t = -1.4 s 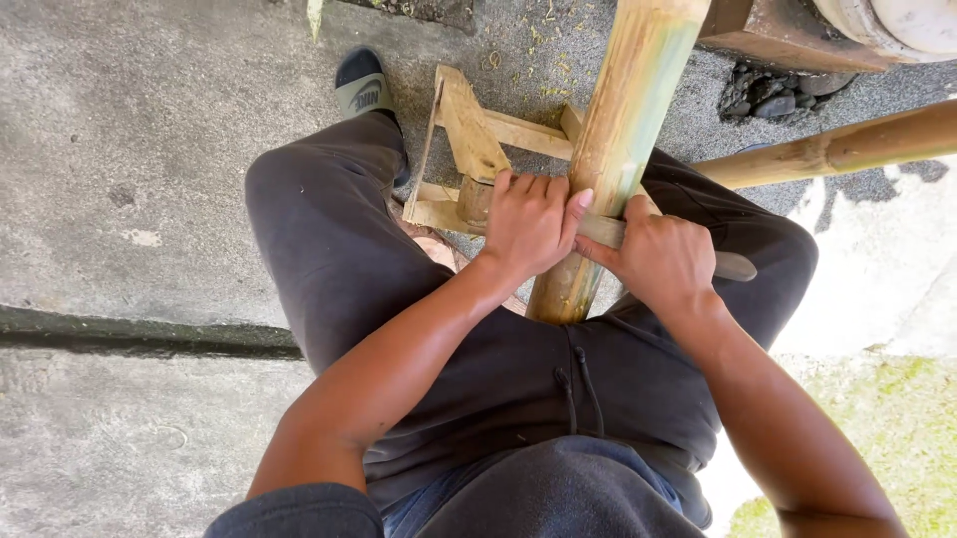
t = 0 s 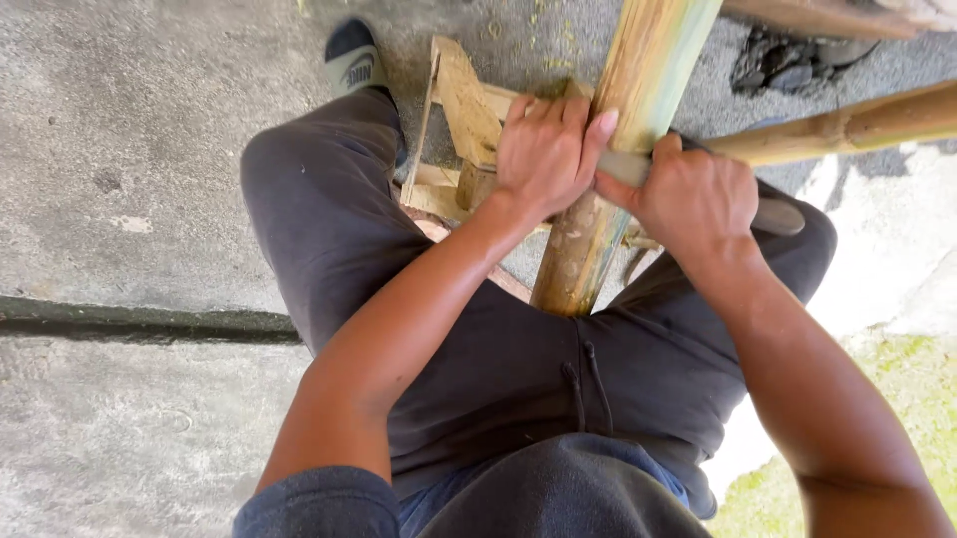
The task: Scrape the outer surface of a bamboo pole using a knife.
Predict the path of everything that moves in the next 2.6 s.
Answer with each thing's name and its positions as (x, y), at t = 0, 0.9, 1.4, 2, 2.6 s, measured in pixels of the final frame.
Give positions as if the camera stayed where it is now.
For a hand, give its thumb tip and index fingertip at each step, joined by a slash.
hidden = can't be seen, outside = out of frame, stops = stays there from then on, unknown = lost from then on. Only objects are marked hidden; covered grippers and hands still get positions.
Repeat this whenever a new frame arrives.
long-bladed metal knife: (639, 172) (644, 168) (656, 121) (649, 161) (674, 76)
left hand: (608, 124)/(581, 132) (617, 100)/(587, 109) (624, 64)/(594, 71) (620, 90)/(587, 95) (641, 4)/(604, 15)
right hand: (593, 188)/(666, 181) (605, 171)/(683, 168) (611, 141)/(690, 141) (610, 158)/(689, 156) (622, 101)/(713, 101)

